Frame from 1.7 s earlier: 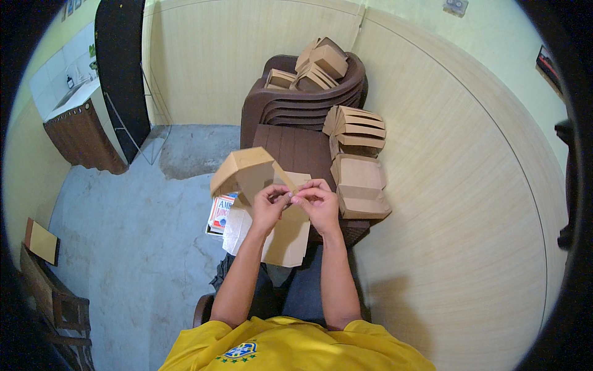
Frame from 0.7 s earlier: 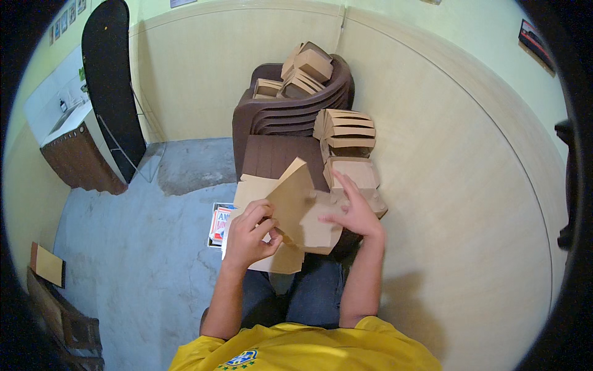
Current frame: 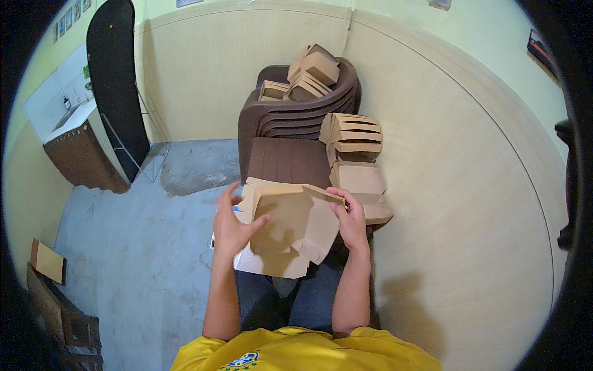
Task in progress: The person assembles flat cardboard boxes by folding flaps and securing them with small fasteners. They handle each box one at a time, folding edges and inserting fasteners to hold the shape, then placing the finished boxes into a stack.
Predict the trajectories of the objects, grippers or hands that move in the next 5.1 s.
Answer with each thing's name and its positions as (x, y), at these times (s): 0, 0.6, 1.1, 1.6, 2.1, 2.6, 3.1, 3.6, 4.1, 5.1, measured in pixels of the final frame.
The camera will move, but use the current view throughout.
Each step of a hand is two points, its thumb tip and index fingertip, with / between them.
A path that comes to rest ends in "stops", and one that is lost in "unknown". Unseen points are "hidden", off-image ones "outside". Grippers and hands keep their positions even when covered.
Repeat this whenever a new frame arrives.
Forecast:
brown cardboard clamshell box: (295, 221) (300, 240) (310, 204) (383, 176) (363, 193) stops
die-cut cardboard box blank: (264, 249) (264, 249) (264, 249) (264, 249) (277, 217) (281, 193) (279, 196) (283, 187) stops
stack of flat cardboard blanks: (264, 252) (264, 252) (264, 252) (264, 252) (277, 220) (282, 195) (279, 197) (283, 189) stops
left hand: (261, 217)/(235, 186) (281, 213)/(270, 198) (296, 195)/(286, 196) (315, 189)/(310, 163) (282, 226)/(273, 205) (265, 203)/(253, 182) (257, 237)/(249, 219) (260, 226)/(261, 215) (268, 223)/(270, 217) (274, 222)/(267, 219)
right hand: (330, 208)/(326, 193) (330, 206)/(320, 196) (334, 211)/(348, 186) (372, 211)/(369, 205) (365, 220)/(364, 219) (303, 230)/(306, 211) (297, 235)/(296, 219) (306, 221)/(303, 213) (304, 221)/(301, 215) (298, 216)/(299, 213)

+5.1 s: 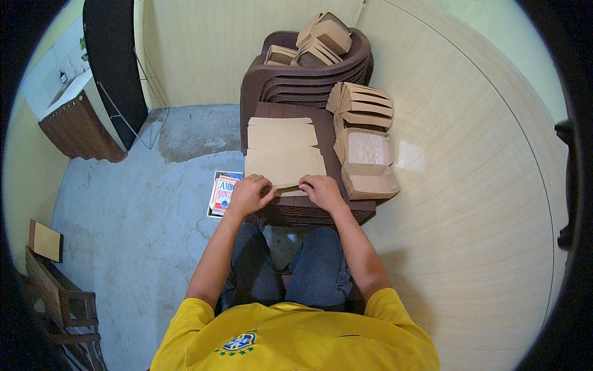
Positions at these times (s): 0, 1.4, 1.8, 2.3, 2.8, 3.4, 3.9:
left hand: (275, 191)/(268, 188) (332, 171)/(355, 170) (339, 175)/(358, 177) (339, 177)/(345, 176) (286, 179)/(288, 167) (268, 179)/(269, 173) (268, 183)/(268, 175)
right hand: (300, 186)/(302, 183) (301, 196)/(304, 186) (301, 199)/(304, 187) (299, 198)/(305, 186) (305, 191)/(302, 186) (303, 173)/(312, 164) (320, 187)/(321, 180)

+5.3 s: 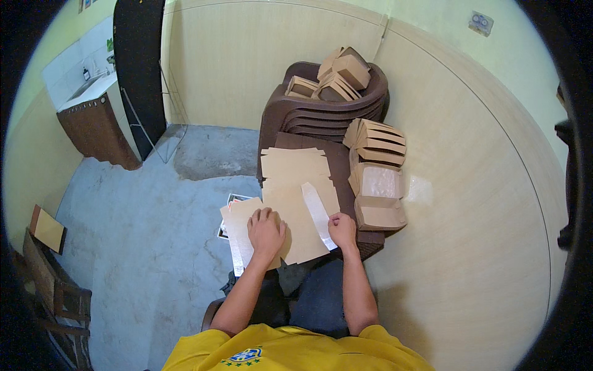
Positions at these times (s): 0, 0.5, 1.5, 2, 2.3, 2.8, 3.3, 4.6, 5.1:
die-cut cardboard box blank: (283, 225) (298, 192) (287, 201) (287, 200) (293, 200) (308, 187) (283, 189) (282, 200) (283, 197)
left hand: (287, 223)/(280, 213) (309, 205)/(309, 189) (294, 199)/(297, 184) (292, 196)/(288, 177) (276, 186)/(266, 178) (293, 202)/(296, 192) (281, 189)/(284, 181) (297, 199)/(298, 185) (295, 196)/(295, 181)
right hand: (330, 218)/(332, 216) (353, 188)/(342, 188) (290, 229)/(309, 211) (288, 235)/(311, 211) (291, 241)/(309, 203) (346, 201)/(335, 195) (291, 228)/(301, 198) (294, 211)/(309, 194) (292, 226)/(309, 194)

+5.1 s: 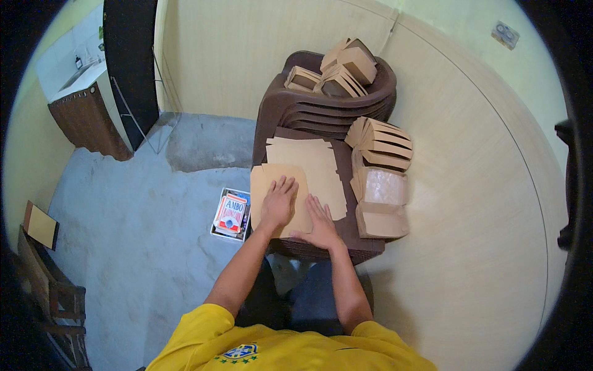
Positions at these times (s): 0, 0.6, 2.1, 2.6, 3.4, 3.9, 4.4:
die-cut cardboard box blank: (281, 198) (293, 178) (288, 188) (278, 183) (286, 178) (286, 180) (293, 192)
left hand: (293, 197)/(294, 181) (272, 185)/(274, 172) (284, 239)/(286, 227) (297, 221)/(294, 217) (273, 214)/(251, 188) (273, 214)/(247, 196) (279, 244)/(279, 229)
right hand: (290, 231)/(308, 195) (314, 212)/(312, 209) (296, 243)/(298, 226) (304, 216)/(311, 214) (277, 224)/(280, 211) (325, 213)/(325, 205) (326, 220)/(339, 198)

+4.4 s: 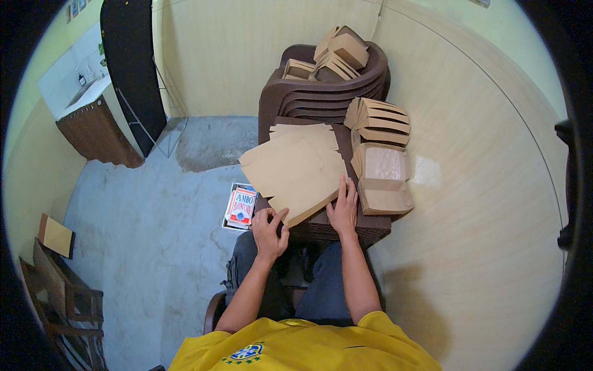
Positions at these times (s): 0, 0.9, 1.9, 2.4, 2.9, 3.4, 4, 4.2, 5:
die-cut cardboard box blank: (294, 174) (283, 169) (284, 175) stops
left hand: (283, 225)/(282, 210) (307, 206)/(306, 200) (311, 200)/(309, 190) (307, 194)/(309, 178) (310, 193)/(310, 181) (311, 193)/(309, 181) (311, 182)/(300, 162) (313, 184)/(302, 164) (306, 174)/(305, 164)
right hand: (329, 201)/(340, 178) (320, 203)/(326, 191) (323, 198)/(334, 190) (309, 202)/(313, 191) (307, 187)/(333, 169) (310, 204)/(333, 184) (309, 171)/(326, 166) (311, 169)/(328, 167) (314, 174)/(315, 167)

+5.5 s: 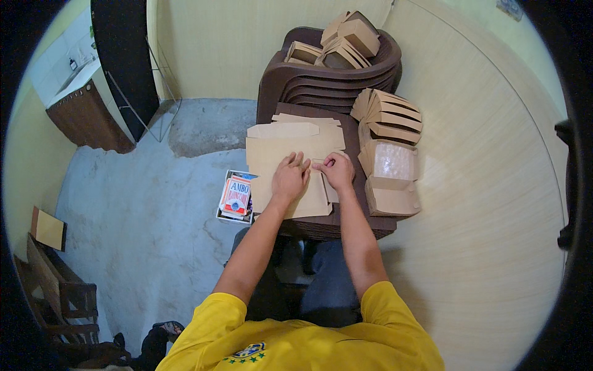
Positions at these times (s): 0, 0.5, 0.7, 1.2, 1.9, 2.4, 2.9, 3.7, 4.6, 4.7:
left hand: (308, 171)/(308, 161) (310, 171)/(306, 162) (311, 167)/(306, 155) (309, 167)/(306, 147) (306, 160)/(297, 146) (304, 162)/(303, 149) (303, 156)/(301, 150) (306, 152)/(305, 135) (307, 152)/(300, 132) (306, 153)/(300, 135)
right hand: (313, 167)/(327, 164) (316, 153)/(329, 150) (316, 155)/(326, 152) (311, 150)/(314, 147) (311, 158)/(313, 153) (307, 154)/(320, 154) (308, 142)/(325, 137) (308, 148)/(312, 133) (311, 149)/(306, 140) (311, 149)/(307, 138)

